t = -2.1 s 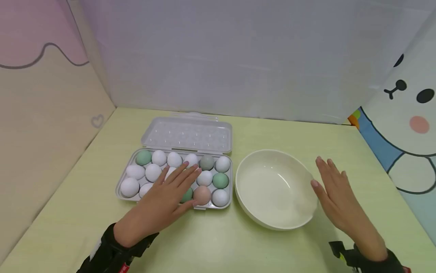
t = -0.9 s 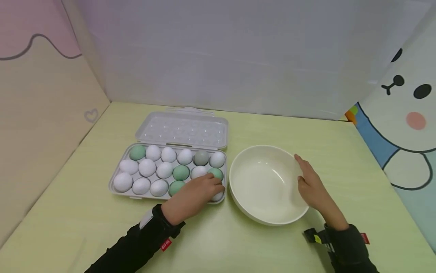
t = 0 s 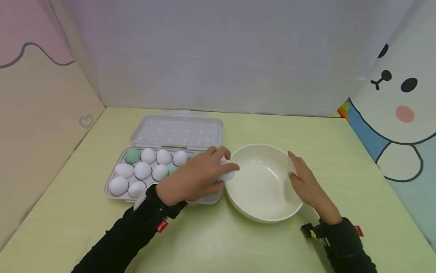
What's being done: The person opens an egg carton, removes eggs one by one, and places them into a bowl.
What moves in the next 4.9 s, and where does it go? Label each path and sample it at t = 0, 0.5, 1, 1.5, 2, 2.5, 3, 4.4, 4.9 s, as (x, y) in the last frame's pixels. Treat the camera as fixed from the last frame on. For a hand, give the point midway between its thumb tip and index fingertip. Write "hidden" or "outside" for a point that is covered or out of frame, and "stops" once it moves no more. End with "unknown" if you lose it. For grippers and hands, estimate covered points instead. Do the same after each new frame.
white egg: (227, 172) (265, 179) (277, 179) (276, 181) (281, 182) (277, 182) (284, 196) stops
white egg: (212, 159) (212, 159) (212, 159) (212, 159) (212, 159) (212, 159) hidden (214, 160) (215, 149)
left hand: (228, 176) (260, 178) (266, 176) (266, 178) (267, 178) (264, 179) (256, 160) (213, 158) (214, 152)

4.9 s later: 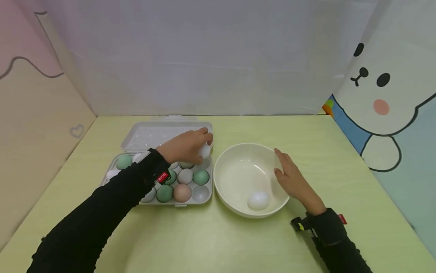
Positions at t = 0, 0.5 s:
white egg: (204, 150) (235, 140)
left hand: (204, 153) (236, 144)

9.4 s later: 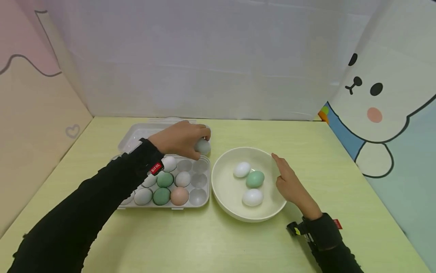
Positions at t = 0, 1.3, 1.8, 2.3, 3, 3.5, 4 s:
grey egg: (202, 146) (239, 177) (236, 184) (236, 185) (231, 191) stops
white egg: (183, 179) (183, 179) (183, 179) (183, 179) (183, 179) (184, 179) (190, 168)
left hand: (201, 149) (237, 177) (233, 182) (233, 182) (191, 161) (183, 180) (186, 169)

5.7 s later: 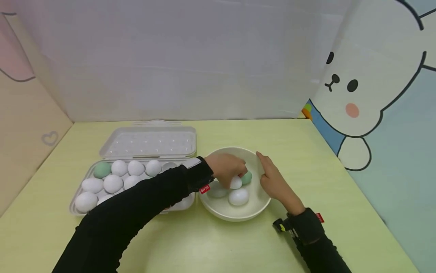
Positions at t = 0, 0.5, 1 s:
left hand: (231, 181) (230, 181) (219, 167)

